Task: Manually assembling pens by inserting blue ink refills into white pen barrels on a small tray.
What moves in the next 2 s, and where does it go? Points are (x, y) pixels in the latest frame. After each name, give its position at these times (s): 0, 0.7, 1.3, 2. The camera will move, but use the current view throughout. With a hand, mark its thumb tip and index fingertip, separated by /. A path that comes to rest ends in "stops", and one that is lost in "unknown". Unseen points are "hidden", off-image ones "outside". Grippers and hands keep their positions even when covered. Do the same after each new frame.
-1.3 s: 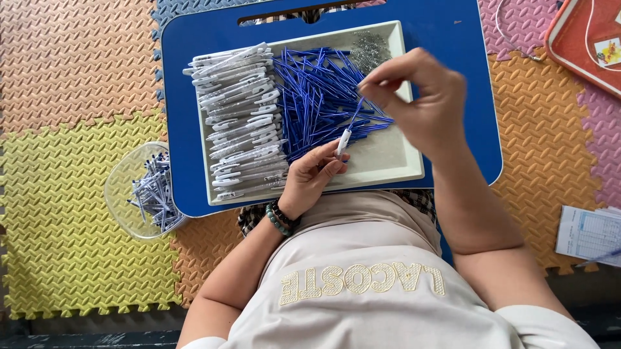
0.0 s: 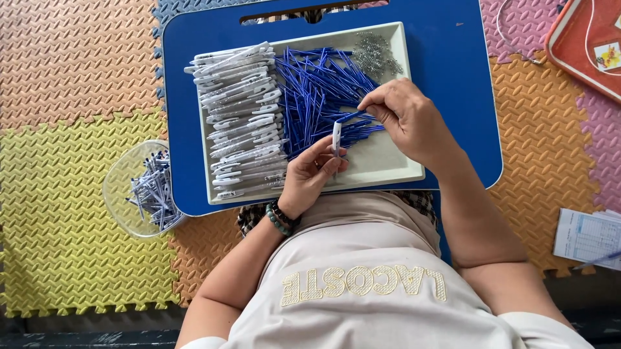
right hand: (368, 105)/(363, 109) (343, 105)/(346, 94) (340, 107)/(340, 105) (342, 114)/(344, 113)

